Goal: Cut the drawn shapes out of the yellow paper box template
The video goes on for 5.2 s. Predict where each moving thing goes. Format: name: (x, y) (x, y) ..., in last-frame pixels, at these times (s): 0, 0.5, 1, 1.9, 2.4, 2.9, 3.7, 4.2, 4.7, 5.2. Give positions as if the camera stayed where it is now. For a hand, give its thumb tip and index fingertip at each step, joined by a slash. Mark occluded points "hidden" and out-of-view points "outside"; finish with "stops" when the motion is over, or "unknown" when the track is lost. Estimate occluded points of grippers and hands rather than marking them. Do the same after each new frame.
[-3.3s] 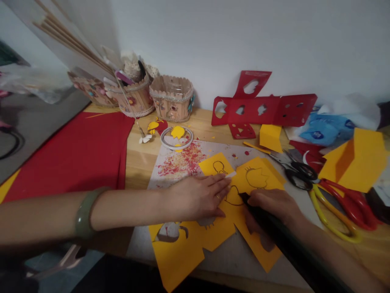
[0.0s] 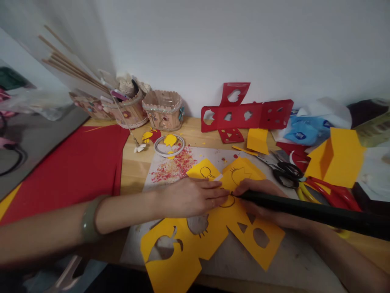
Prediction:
yellow paper box template: (217, 215) (219, 214) (215, 211) (210, 185) (211, 185) (215, 188) (221, 194) stops
black craft knife: (311, 212) (314, 213) (321, 220) (286, 170) (293, 176) (289, 176) (285, 171) (291, 187) (295, 192) (299, 191)
left hand: (214, 205)/(225, 200) (214, 205)/(226, 200) (226, 169)/(233, 162) (212, 168)/(218, 162) (205, 173)/(214, 170) unknown
right hand: (242, 203)/(236, 199) (245, 204)/(240, 199) (243, 205)/(240, 200) (227, 171)/(223, 167) (229, 171)/(226, 170) (229, 174)/(226, 169) (227, 171)/(224, 168) (231, 175)/(227, 172) stops

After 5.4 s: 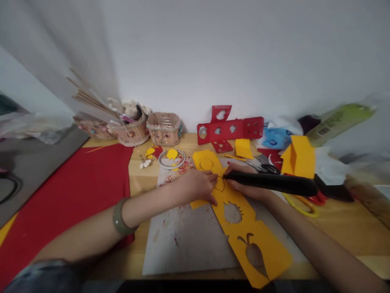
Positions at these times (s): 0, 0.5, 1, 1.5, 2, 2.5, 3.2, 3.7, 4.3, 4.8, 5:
yellow paper box template: (224, 197) (224, 196) (230, 194) (231, 191) stops
black craft knife: (270, 181) (270, 183) (268, 163) (268, 158) (270, 172) (265, 183) (267, 187) (265, 191) (261, 183) stops
left hand: (216, 204)/(216, 182) (214, 206)/(217, 182) (225, 208)/(219, 181) (229, 204)/(219, 181) (218, 184)/(218, 183) stops
right hand: (227, 181)/(226, 178) (227, 180)/(227, 178) (229, 175)/(226, 172) (229, 171)/(225, 168) (230, 173)/(227, 170) (231, 178)/(226, 176) (231, 180)/(227, 177) (232, 182)/(229, 178) (230, 178)/(227, 175) stops

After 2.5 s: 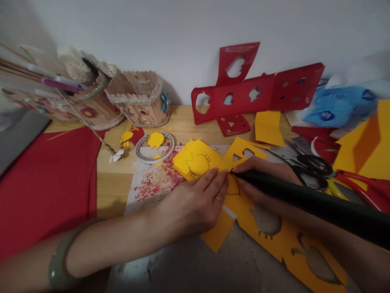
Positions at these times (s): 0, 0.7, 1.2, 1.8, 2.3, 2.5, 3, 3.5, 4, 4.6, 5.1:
black craft knife: (311, 201) (312, 209) (309, 216) (302, 201) (300, 199) (300, 197) (305, 203) (308, 218) (308, 222) (308, 223) (306, 219)
right hand: (243, 180)/(235, 177) (242, 182)/(237, 179) (243, 185)/(239, 182) (242, 181)/(236, 176) (239, 182)/(234, 177) (241, 181)/(237, 179) (244, 184)/(238, 179) (244, 185)/(242, 184) (248, 188)/(246, 190) (247, 190)/(248, 192) (248, 192)/(249, 193)

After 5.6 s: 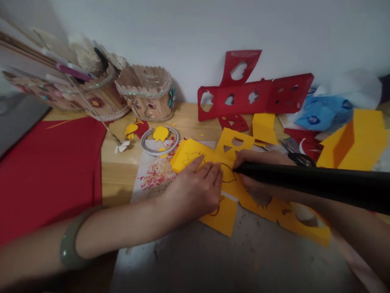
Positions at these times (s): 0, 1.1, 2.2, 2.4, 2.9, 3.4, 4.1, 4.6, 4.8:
yellow paper box template: (241, 186) (229, 170) stops
black craft knife: (312, 181) (277, 187) (263, 173) (262, 173) (254, 179) (253, 181) (252, 180) stops
left hand: (216, 180)/(222, 171) (210, 177)/(219, 166) stops
right hand: (242, 175)/(239, 173) (230, 168)/(229, 167) (226, 165)/(224, 161) (227, 165)/(224, 161) (229, 169)/(227, 167) (231, 171)/(230, 169) (232, 174)/(232, 171) (234, 176)/(235, 174) (235, 176)/(235, 174)

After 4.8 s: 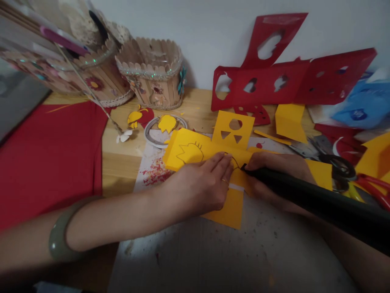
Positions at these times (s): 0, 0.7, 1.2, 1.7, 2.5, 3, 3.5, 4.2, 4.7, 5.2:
yellow paper box template: (243, 173) (249, 181) (252, 185) (245, 194) (259, 162) (290, 216) hidden hidden hidden outside
left hand: (221, 176)/(233, 164) (210, 159)/(226, 163) (207, 187)/(205, 158) (202, 182)/(201, 163) (205, 134)/(210, 120) (216, 167)/(210, 155) unknown
right hand: (252, 178)/(254, 176) (327, 137)/(338, 162) (323, 150)/(327, 170) (264, 182)/(260, 179) (299, 141)/(284, 127) (324, 175)/(292, 163) unknown

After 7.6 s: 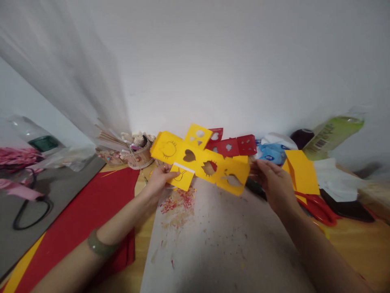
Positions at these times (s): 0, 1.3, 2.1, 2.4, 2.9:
yellow paper box template: (199, 161) (210, 194) (208, 193) (208, 192) (218, 188)
black craft knife: (230, 166) (230, 166) (230, 166) (247, 168) (275, 176)
left hand: (184, 171)/(181, 169) (192, 224)/(198, 216) (191, 226)/(195, 217) (191, 228)/(195, 218) (207, 222)/(210, 210)
right hand: (256, 159)/(252, 162) (246, 182)/(247, 177) (249, 185)/(248, 180) (249, 177)/(260, 182) (245, 169)/(248, 167)

